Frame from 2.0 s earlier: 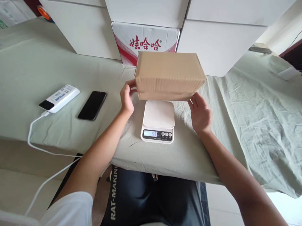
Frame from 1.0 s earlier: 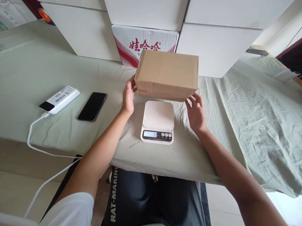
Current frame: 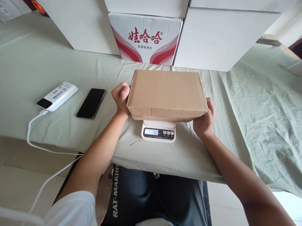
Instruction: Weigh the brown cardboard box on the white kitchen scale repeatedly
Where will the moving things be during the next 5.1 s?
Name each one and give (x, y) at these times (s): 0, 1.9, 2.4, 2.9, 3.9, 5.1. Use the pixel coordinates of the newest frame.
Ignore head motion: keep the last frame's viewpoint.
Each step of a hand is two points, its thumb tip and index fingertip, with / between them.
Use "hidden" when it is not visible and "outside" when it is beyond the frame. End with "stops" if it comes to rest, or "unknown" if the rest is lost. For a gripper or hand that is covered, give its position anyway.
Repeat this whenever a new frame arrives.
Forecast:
brown cardboard box: (167, 95) (167, 95) (167, 95) (170, 82) (165, 78) (166, 94)
left hand: (125, 77)/(121, 96) (130, 78)/(125, 93) (135, 84)/(128, 94) (133, 76)/(134, 86) (132, 80)/(142, 81) unknown
right hand: (202, 103)/(199, 110) (192, 104)/(194, 115) unknown

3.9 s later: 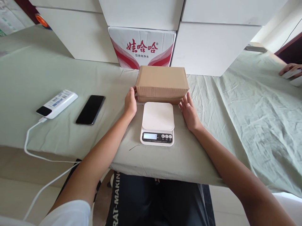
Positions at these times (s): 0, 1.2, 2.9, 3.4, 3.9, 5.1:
brown cardboard box: (162, 83) (163, 99) (163, 101) (163, 101) (163, 101) (165, 87)
right hand: (186, 102)/(184, 89) (194, 105)/(193, 112) (194, 105)/(192, 113) (193, 106)/(194, 116) unknown

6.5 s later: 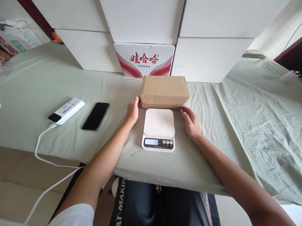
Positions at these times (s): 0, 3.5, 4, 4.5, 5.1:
left hand: (137, 96)/(143, 101) (135, 95)/(146, 97) (138, 96)/(144, 98) (137, 95)/(140, 94) (133, 94)/(140, 90)
right hand: (181, 112)/(179, 108) (190, 108)/(182, 101) (182, 111)/(181, 102) (184, 110)/(186, 104) (186, 111)/(185, 99)

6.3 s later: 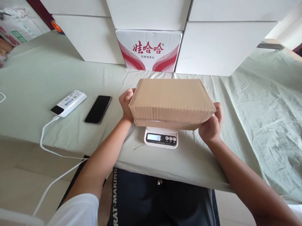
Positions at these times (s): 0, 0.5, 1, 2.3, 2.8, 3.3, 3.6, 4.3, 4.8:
brown cardboard box: (171, 102) (172, 104) (171, 103) (171, 103) (171, 103) (171, 103) (173, 95) (173, 82) (172, 85)
left hand: (133, 84)/(127, 102) (135, 89)/(128, 105) (122, 82)/(129, 99) (126, 87)/(130, 101) (128, 87)/(131, 101) (134, 90)/(131, 101) (138, 88)/(136, 99) (143, 90)/(151, 88) (141, 89)/(149, 87)
right hand: (209, 110)/(205, 114) (208, 109)/(205, 119) (212, 98)/(214, 114) unknown

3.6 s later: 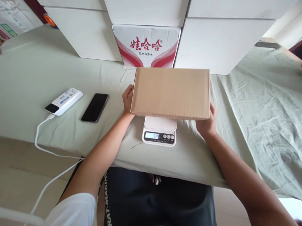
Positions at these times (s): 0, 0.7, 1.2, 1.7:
brown cardboard box: (171, 93) (171, 80) (170, 83) (168, 83)
left hand: (136, 85)/(134, 97) (140, 88)/(149, 86) (139, 86)/(147, 85) (130, 84)/(135, 79)
right hand: (201, 104)/(197, 108) (198, 100)/(192, 88) (195, 101)/(190, 89) (201, 101)/(201, 90)

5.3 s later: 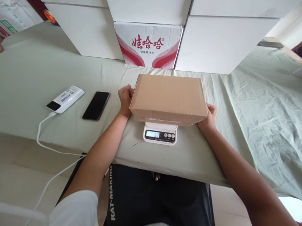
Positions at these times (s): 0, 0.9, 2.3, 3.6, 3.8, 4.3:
brown cardboard box: (168, 99) (168, 99) (168, 99) (172, 82) (170, 82) (167, 82)
right hand: (197, 101)/(202, 115) (197, 103)/(203, 115) (200, 101)/(204, 114) (188, 100)/(188, 88) (186, 101)/(187, 88) (185, 102)/(185, 88)

